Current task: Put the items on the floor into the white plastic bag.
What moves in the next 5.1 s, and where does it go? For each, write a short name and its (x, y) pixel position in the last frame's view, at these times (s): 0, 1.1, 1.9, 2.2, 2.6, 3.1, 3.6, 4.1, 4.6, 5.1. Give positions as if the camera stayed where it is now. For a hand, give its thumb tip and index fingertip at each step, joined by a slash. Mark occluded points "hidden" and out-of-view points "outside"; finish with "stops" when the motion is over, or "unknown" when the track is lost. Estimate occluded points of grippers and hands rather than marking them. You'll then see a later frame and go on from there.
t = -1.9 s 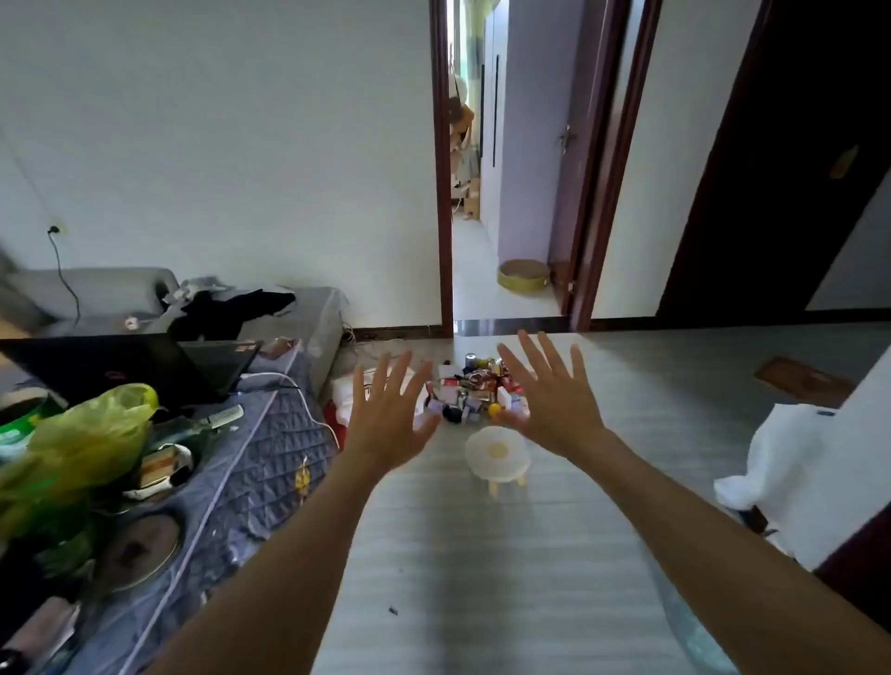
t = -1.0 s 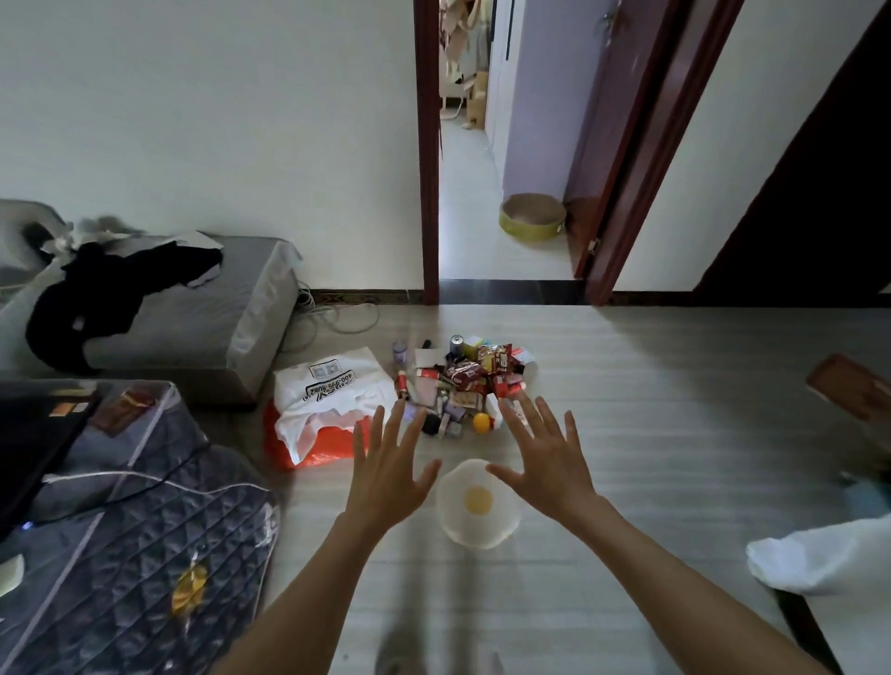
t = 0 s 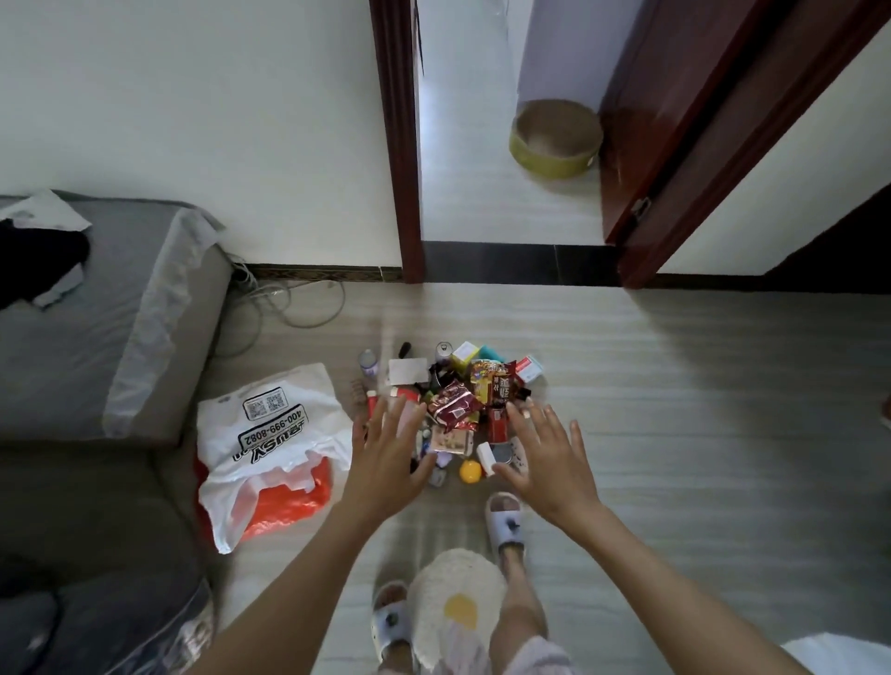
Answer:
white plastic bag: (271, 438) (271, 438) (342, 425) (383, 422) (398, 420) (387, 417) (371, 422) (382, 435) (371, 416) (377, 420)
left hand: (434, 452)/(423, 400) (357, 433)/(348, 406) (361, 382)/(358, 373) (380, 391)/(379, 389) (394, 391)/(390, 393) (361, 372)/(366, 376) (352, 378)/(357, 378) (364, 393)/(373, 386) (344, 376)/(347, 390) (389, 395)/(390, 377)
right hand: (492, 458)/(512, 396) (385, 410)/(377, 385) (372, 402)/(378, 392) (415, 387)/(412, 380) (430, 369)/(427, 378) (397, 388)/(403, 374) (390, 389)/(387, 382) (401, 385)/(400, 379) (409, 379)/(408, 368) (400, 376)/(395, 376)

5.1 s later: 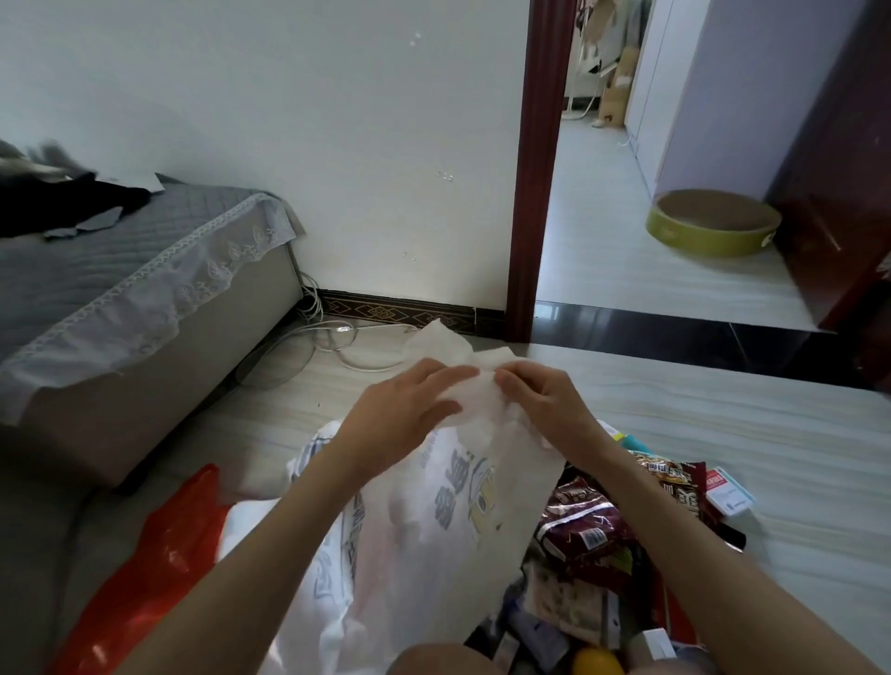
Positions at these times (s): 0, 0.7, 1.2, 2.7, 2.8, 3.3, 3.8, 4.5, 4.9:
white plastic bag: (425, 501) (410, 484) (452, 502) (396, 433) (389, 430) (409, 419) (462, 411) (445, 423) (449, 428)
dark red instant noodle packet: (582, 523) (582, 523) (582, 523) (582, 523) (582, 523) (582, 523) (582, 523) (582, 523) (565, 516)
left hand: (465, 405)/(475, 369) (411, 368)/(428, 366) (461, 430)/(466, 369) (344, 448)/(340, 376) (376, 448)/(377, 374) (364, 364)/(377, 350) (413, 375)/(421, 360) (404, 358)/(410, 331) (456, 511)/(470, 473)
right hand: (496, 376)/(484, 379) (545, 367)/(534, 357) (496, 363)/(481, 372) (463, 345)/(460, 344) (449, 348)/(446, 352) (496, 377)/(506, 390) (531, 348)/(543, 360) (516, 419)/(508, 387) (554, 566)/(551, 515)

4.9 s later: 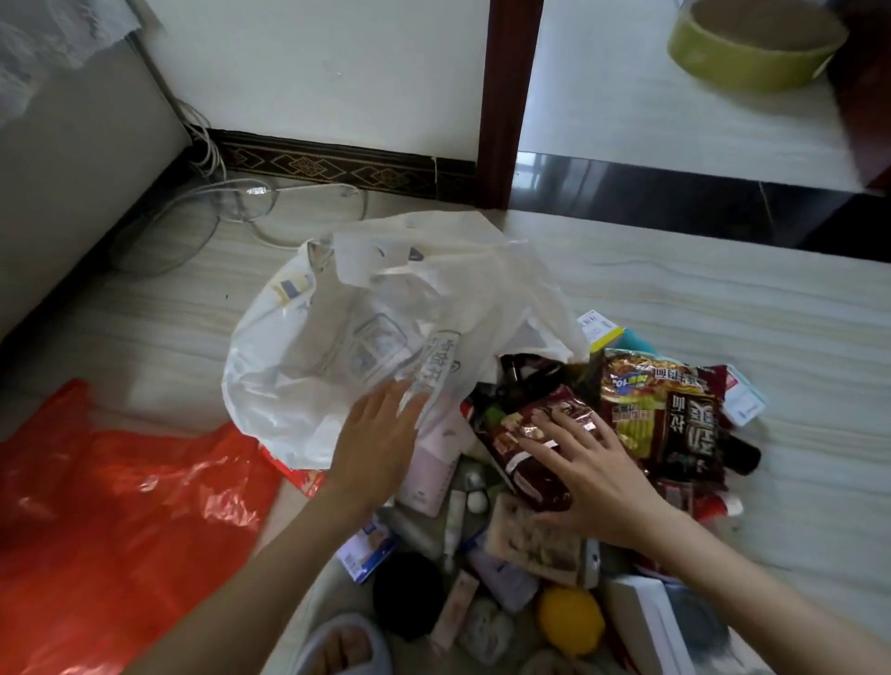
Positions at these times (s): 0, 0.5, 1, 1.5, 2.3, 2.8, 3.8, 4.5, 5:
white plastic bag: (390, 334) (376, 328) (358, 318) (398, 360) (368, 326) (98, 320) (50, 425) stops
dark red instant noodle packet: (546, 445) (527, 410) (360, 326) (407, 369) (142, 437) stops
red can: (303, 476) (303, 476) (303, 476) (303, 476) (303, 476) (303, 476) (303, 476) (297, 486) (186, 552)
blue and white can: (365, 548) (365, 548) (365, 548) (365, 548) (365, 548) (365, 548) (365, 548) (354, 530) (302, 533)
left hand: (401, 444)/(419, 397) (389, 453)/(423, 413) (367, 487)/(410, 431) (362, 478)/(387, 441) (176, 296)/(180, 267) outside (93, 618)/(112, 556) (288, 505)/(300, 481) (196, 513)/(194, 524)
right hand: (530, 518)/(527, 446) (541, 449)/(541, 393) (371, 357)/(369, 301) (406, 414)/(410, 364) (444, 239)/(454, 276) (33, 35)/(89, 93) (293, 455)/(316, 422) (345, 550)/(358, 489) (289, 539)/(297, 529)

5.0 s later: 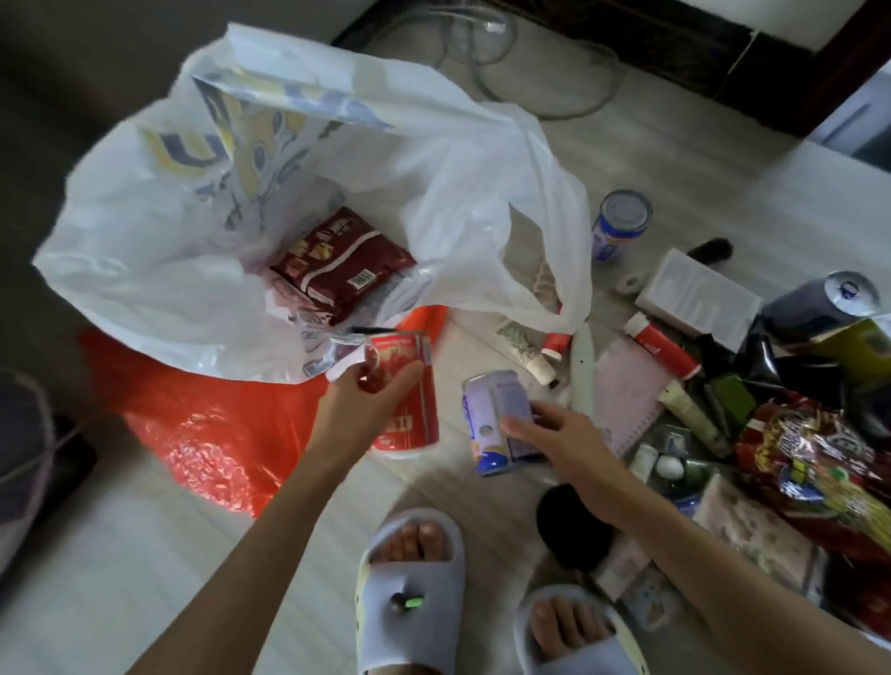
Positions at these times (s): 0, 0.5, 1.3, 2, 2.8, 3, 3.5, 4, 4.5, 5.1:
white plastic bag: (313, 216) (313, 216) (313, 216) (375, 231) (369, 232) (362, 228) stops
red can: (402, 392) (340, 279) (377, 309) stops
blue and white can: (500, 420) (421, 269) (430, 282) stops
red tube and floral tube: (540, 348) (540, 348) (540, 348) (540, 348) (540, 348) (540, 348) (540, 348) (541, 353) (528, 384) (468, 373)
pale green pen-shaped device: (582, 373) (582, 373) (582, 373) (582, 373) (582, 373) (582, 373) (580, 366) (609, 379) (608, 381) (556, 329)
left hand: (428, 360)/(400, 368) (349, 256)/(311, 287) (399, 350)/(411, 323) (367, 204)/(382, 127) (396, 177)/(420, 124) (407, 191)/(433, 136) (528, 370)/(553, 360) (507, 374)/(547, 340) (506, 418)/(516, 370) (483, 374)/(476, 349)
right hand: (498, 423)/(497, 415) (412, 257)/(416, 270) (479, 351)/(476, 320) (444, 222)/(427, 139) (511, 277)/(490, 227) (510, 262)/(507, 233) (563, 394)/(586, 374) (609, 413)/(623, 397) (612, 413)/(620, 392) (557, 361)/(564, 345)

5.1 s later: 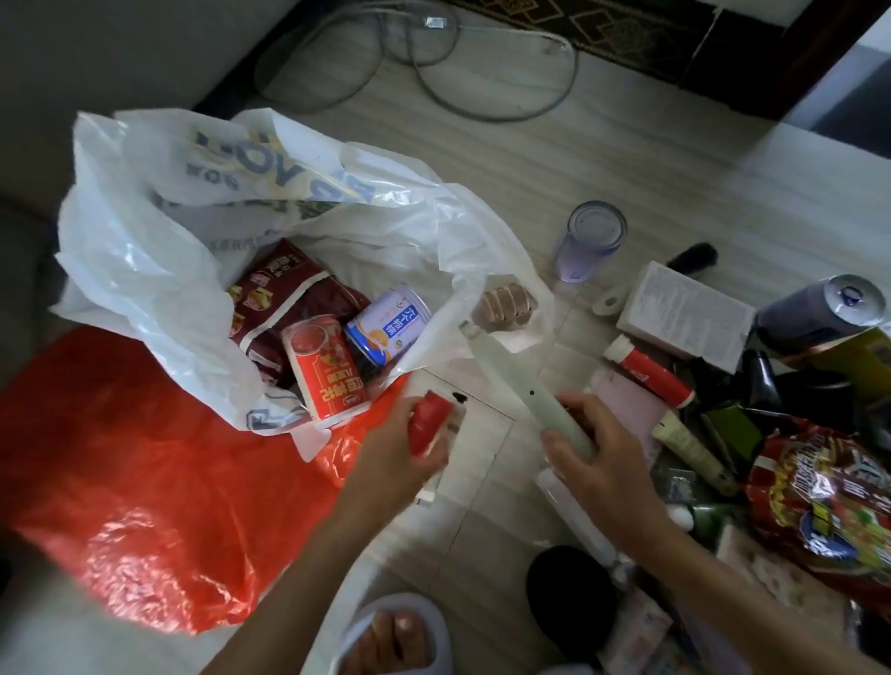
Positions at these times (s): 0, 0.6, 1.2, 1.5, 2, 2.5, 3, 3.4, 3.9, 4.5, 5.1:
red tube and floral tube: (433, 431) (353, 262) (361, 285) stops
pale green pen-shaped device: (526, 388) (393, 271) (417, 262) (417, 262) (417, 262) (417, 262) hidden hidden hidden hidden hidden
brown ribbed cylinder: (504, 306) (504, 306) (504, 306) (522, 324) (547, 348) (453, 343) (276, 282) (312, 245) stops
pink spiral notebook: (629, 411) (629, 411) (629, 411) (604, 425) (581, 447) (563, 430) (416, 285) (384, 246) stops
translucent plastic tube: (575, 515) (575, 515) (575, 515) (575, 515) (575, 515) (575, 515) (575, 515) (575, 515) (559, 521) (455, 417) (308, 284)
small white tube: (624, 568) (624, 568) (624, 568) (624, 568) (624, 568) (624, 568) (624, 568) (624, 568) (630, 550) (544, 418) (333, 259)
left hand: (450, 434)/(439, 404) (356, 260)/(331, 240) (543, 417)/(570, 386) (530, 301)/(542, 276) (546, 369)/(546, 322) (477, 363)/(446, 304) (282, 270)/(262, 289) (358, 319)/(347, 296) (527, 539)/(556, 512) (459, 426)/(456, 396) (308, 296)/(328, 290)
right hand: (531, 427)/(537, 409) (417, 289)/(408, 260) (615, 471)/(615, 427) (590, 507)/(599, 436) (584, 440)/(599, 378) (580, 393)/(599, 403) (451, 289)/(445, 278) (463, 340)/(455, 340) (638, 554)/(614, 515) (558, 432)/(562, 434) (368, 307)/(367, 308)

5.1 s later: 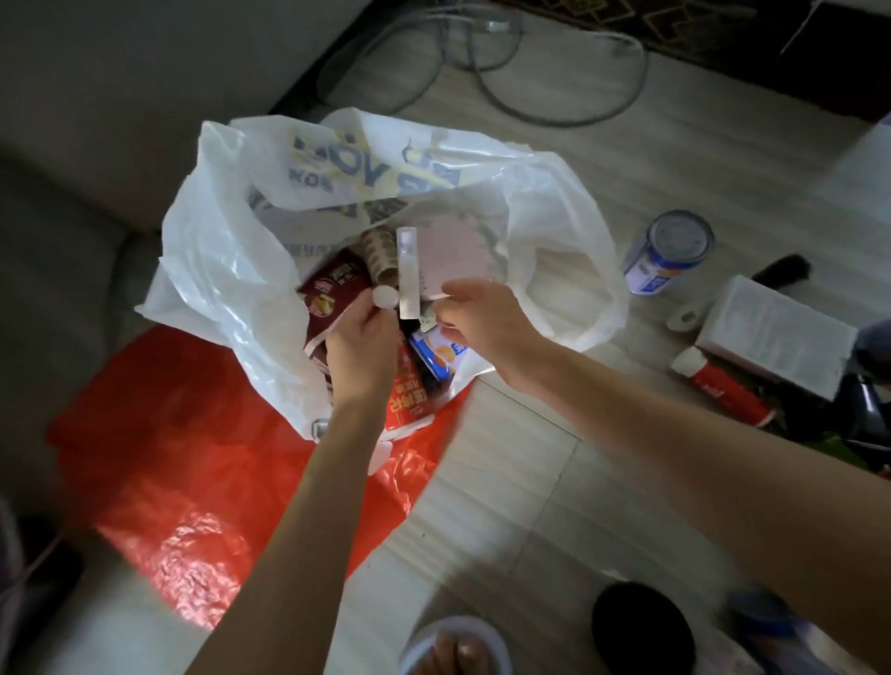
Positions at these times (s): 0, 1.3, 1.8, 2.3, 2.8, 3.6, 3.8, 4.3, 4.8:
translucent plastic tube: (384, 298) (411, 326) stops
round black pouch: (642, 630) (618, 570) (589, 541) (431, 385) (375, 280) (374, 295) stops
blue and white can: (773, 633) (773, 625) (766, 595) (567, 390) (439, 266) (578, 274) stops
small pink box: outside outside outside outside outside outside outside (723, 631) (508, 433)
orange ball: outside outside outside outside outside outside outside outside (646, 438)
left hand: (386, 310)/(406, 305) (648, 614)/(652, 532) (619, 598)/(608, 497) (473, 418)/(406, 351) (377, 289)/(357, 256) (672, 672)/(701, 615) outside/(723, 668) (717, 640)/(707, 590) (505, 441)/(480, 404)
right hand: (444, 323)/(448, 325) outside/(824, 624) (754, 621)/(811, 568) (548, 376)/(562, 365) (438, 256)/(458, 241) outside/(869, 630) outside outside (629, 448)/(663, 363)

